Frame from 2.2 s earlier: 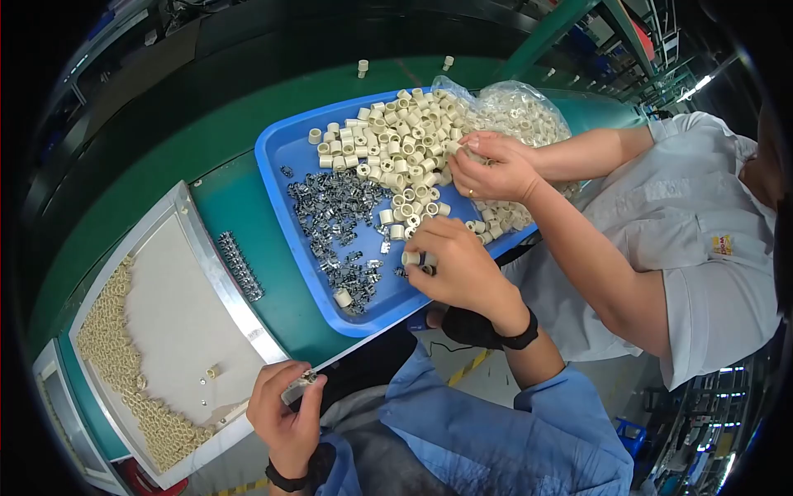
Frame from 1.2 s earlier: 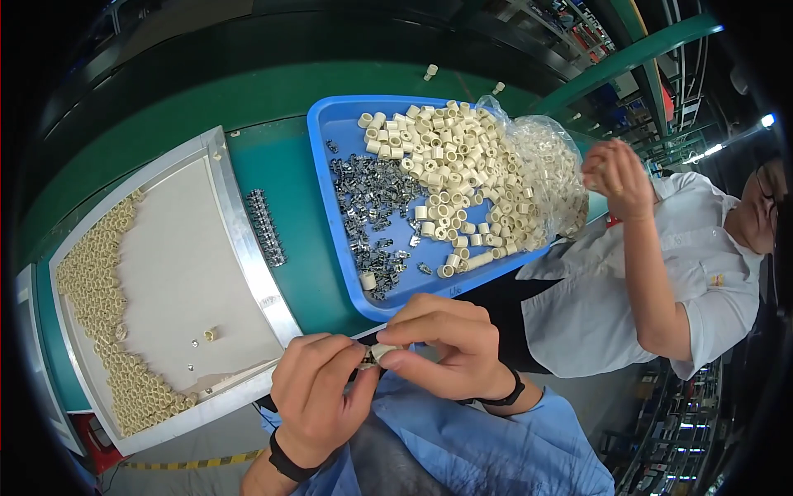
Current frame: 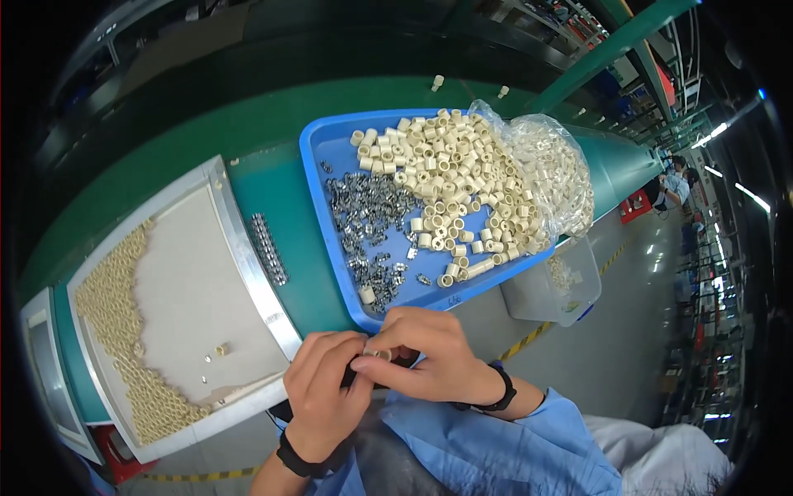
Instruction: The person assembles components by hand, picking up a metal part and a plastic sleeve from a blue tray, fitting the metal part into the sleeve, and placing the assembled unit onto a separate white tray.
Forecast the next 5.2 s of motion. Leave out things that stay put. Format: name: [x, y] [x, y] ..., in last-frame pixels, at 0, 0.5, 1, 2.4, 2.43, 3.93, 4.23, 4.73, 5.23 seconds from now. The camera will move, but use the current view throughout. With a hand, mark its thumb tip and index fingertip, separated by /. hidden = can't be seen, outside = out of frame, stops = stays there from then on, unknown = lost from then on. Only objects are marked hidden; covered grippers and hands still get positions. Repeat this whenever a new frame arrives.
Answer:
cream plastic sleeve: [379, 356] [328, 140] [339, 87] [397, 81] stops
small metal clip: hidden hidden hidden [400, 269] [401, 269] [402, 380] [402, 378] [404, 386] [404, 387]
left hand: [368, 360]/[364, 347] [342, 157]/[328, 151] [341, 97]/[335, 92] [141, 344]/[132, 336] [140, 340]/[131, 333] [373, 392]/[385, 367] [376, 391]/[388, 365] [383, 395]/[391, 366] [386, 394]/[395, 369]
right hand: [359, 366]/[368, 344] [433, 284]/[426, 247] [479, 253]/[478, 231] [424, 281]/[419, 274] [426, 281]/[420, 273] [418, 391]/[421, 379] [414, 388]/[415, 379] [424, 394]/[429, 382] [426, 391]/[429, 382]

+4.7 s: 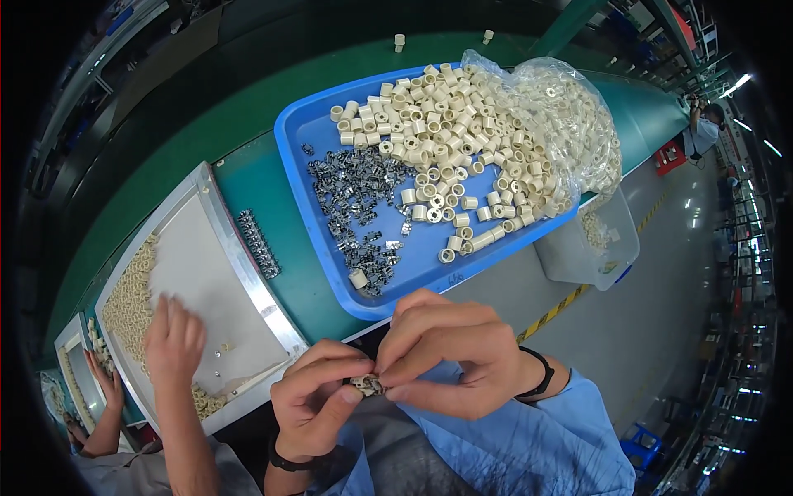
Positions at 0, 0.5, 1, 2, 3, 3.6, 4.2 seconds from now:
small cream plastic core: [362, 386] [362, 388] [369, 389] [373, 400] [372, 400] [373, 402] [353, 356]
small metal clip: [373, 384] [373, 385] [378, 388] [382, 397] [381, 396] [381, 399] [356, 353]
left hand: [356, 391]/[364, 360] [361, 390]/[368, 364] [366, 394]/[372, 367] [370, 407]/[375, 377] [366, 409]/[372, 377] [377, 411]/[375, 383] [350, 366]/[350, 340]
right hand: [393, 395]/[392, 385] [395, 392]/[394, 384] [399, 393]/[395, 388] [406, 404]/[399, 398] [404, 404]/[398, 401] [401, 406]/[400, 399] [438, 274]/[421, 244]

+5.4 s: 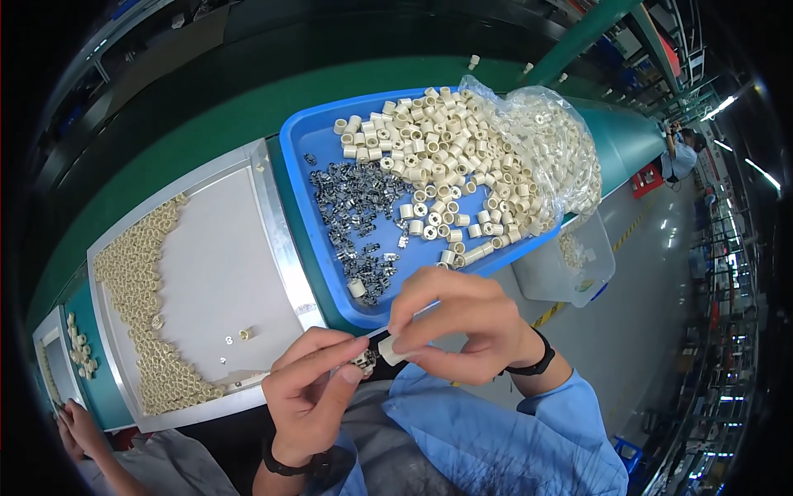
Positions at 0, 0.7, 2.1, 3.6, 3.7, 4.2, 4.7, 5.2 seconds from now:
small cream plastic core: [364, 361] [378, 365] hidden [408, 56] stops
cream plastic sleeve: [393, 350] [387, 364] [370, 56] [413, 47] stops
small cream plastic core: hidden hidden hidden hidden hidden hidden [292, 349] [333, 339]
left hand: [358, 367]/[362, 339] [369, 370]/[379, 347] [375, 66]/[374, 60] [166, 348]/[157, 338] [163, 336]/[153, 324] [161, 307]/[153, 300] [276, 356]/[272, 338] [338, 347]/[328, 327]
right hand: [409, 352]/[400, 348] [417, 365]/[406, 369] [475, 220]/[474, 182] [399, 254]/[401, 250] [396, 256]/[396, 250] [398, 254]/[392, 249] [374, 304]/[357, 281] [378, 319]/[373, 310]

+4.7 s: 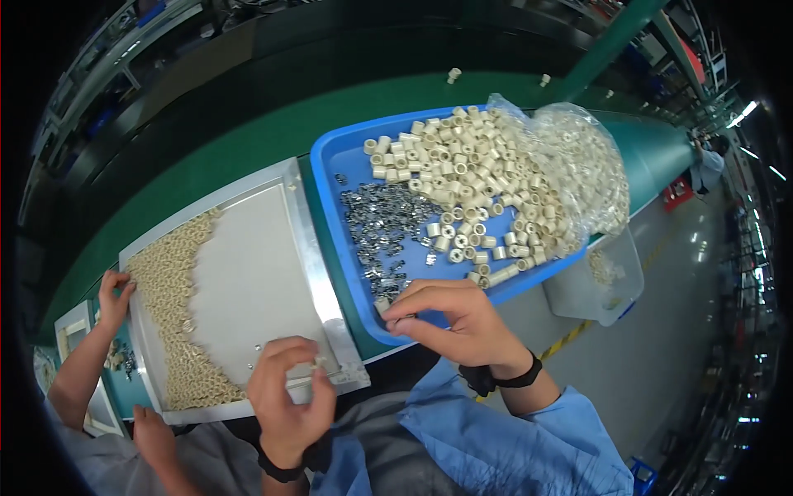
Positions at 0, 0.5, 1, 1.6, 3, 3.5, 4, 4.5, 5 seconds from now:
small cream plastic core: [320, 362] [359, 355] [367, 361] [373, 390] [378, 396] [353, 356] [364, 351] [387, 350] [406, 358]
small metal clip: [394, 324] [397, 332] [391, 345] [376, 389] [382, 395] [355, 352] [368, 348] [391, 347] [409, 356]
cream plastic sleeve: hidden hidden hidden hidden hidden hidden [473, 244] [469, 274] [420, 355]
left hand: [305, 367]/[301, 351] [363, 362]/[355, 344] [368, 366]/[361, 348] [369, 389]/[355, 378] [375, 394]/[368, 384] [359, 361]/[350, 346] [369, 357]/[361, 340] [388, 361]/[382, 341] [400, 362]/[400, 343]
right hand: [400, 325]/[385, 303] [403, 339]/[398, 331] [400, 350]/[395, 338] [368, 409]/[387, 387] [386, 395]/[392, 387] [449, 294]/[445, 273] [482, 251]/[476, 244] [477, 279]/[468, 266] [438, 363]/[424, 342]

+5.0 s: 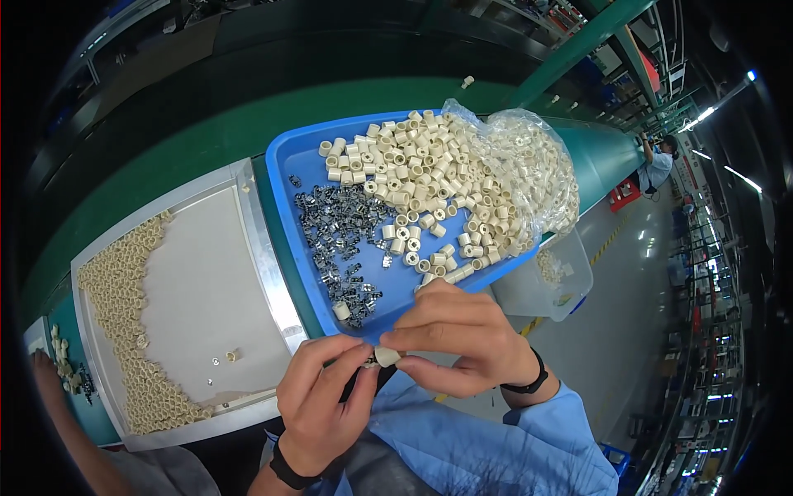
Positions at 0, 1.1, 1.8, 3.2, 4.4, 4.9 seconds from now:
small cream plastic core: [369, 361] hidden [428, 96] stops
cream plastic sleeve: [387, 356] [331, 75] [432, 88] stops
small cream plastic core: hidden hidden hidden [140, 329] [336, 415] [332, 419]
small metal clip: hidden hidden hidden [373, 287] [345, 414] [339, 420]
left hand: [364, 366]/[363, 346] [314, 97]/[311, 93] [322, 78]/[322, 61] [147, 330]/[141, 331] [332, 425]/[331, 406] [328, 429]/[326, 411]
right hand: [405, 362]/[390, 341] [428, 253]/[425, 218] [394, 275]/[393, 267] [392, 293]/[382, 286] [375, 421]/[365, 417] [359, 420]/[354, 416]

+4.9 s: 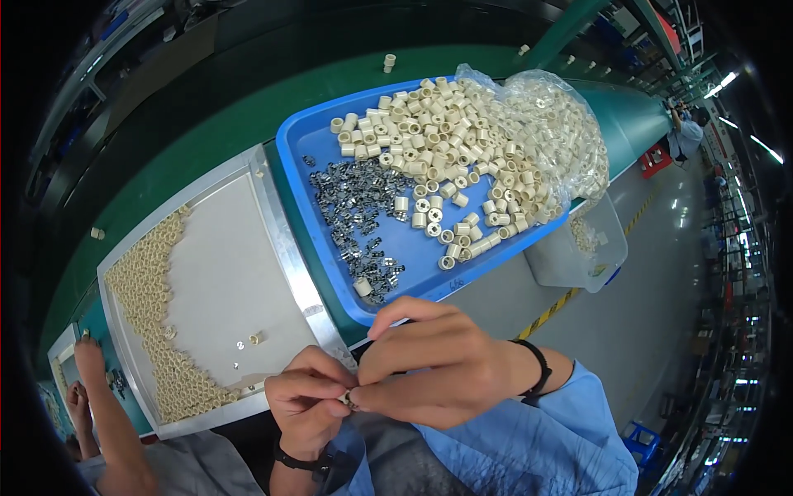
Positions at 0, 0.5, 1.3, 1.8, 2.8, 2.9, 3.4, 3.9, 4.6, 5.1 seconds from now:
small cream plastic core: [347, 399] [360, 389] [342, 371] [358, 347] [384, 345] [387, 348] [386, 355] [379, 303] [315, 157] [293, 99]
small metal clip: [352, 401] [366, 387] [346, 372] [364, 348] [393, 341] [396, 344] [391, 353] hidden hidden hidden
cream plastic sleeve: [446, 263] [446, 263] [446, 263] [443, 264] [420, 330] [415, 339] [400, 349] [388, 298] [277, 88] [291, 90]
left hand: [342, 410]/[341, 391] [358, 402]/[349, 381] [344, 392]/[334, 365] [355, 362]/[347, 333] [390, 360]/[383, 330] [391, 364]/[384, 331] [386, 368]/[385, 338] [384, 309]/[383, 283] [279, 100]/[275, 96] [283, 90]/[273, 78]
right hand: [372, 400]/[366, 396] [387, 389]/[381, 386] [375, 377]/[362, 367] [444, 270]/[450, 263] [434, 337]/[414, 319] [433, 337]/[412, 334] [428, 347]/[404, 353] [424, 306]/[387, 303] [443, 243]/[429, 200] [410, 279]/[403, 266]

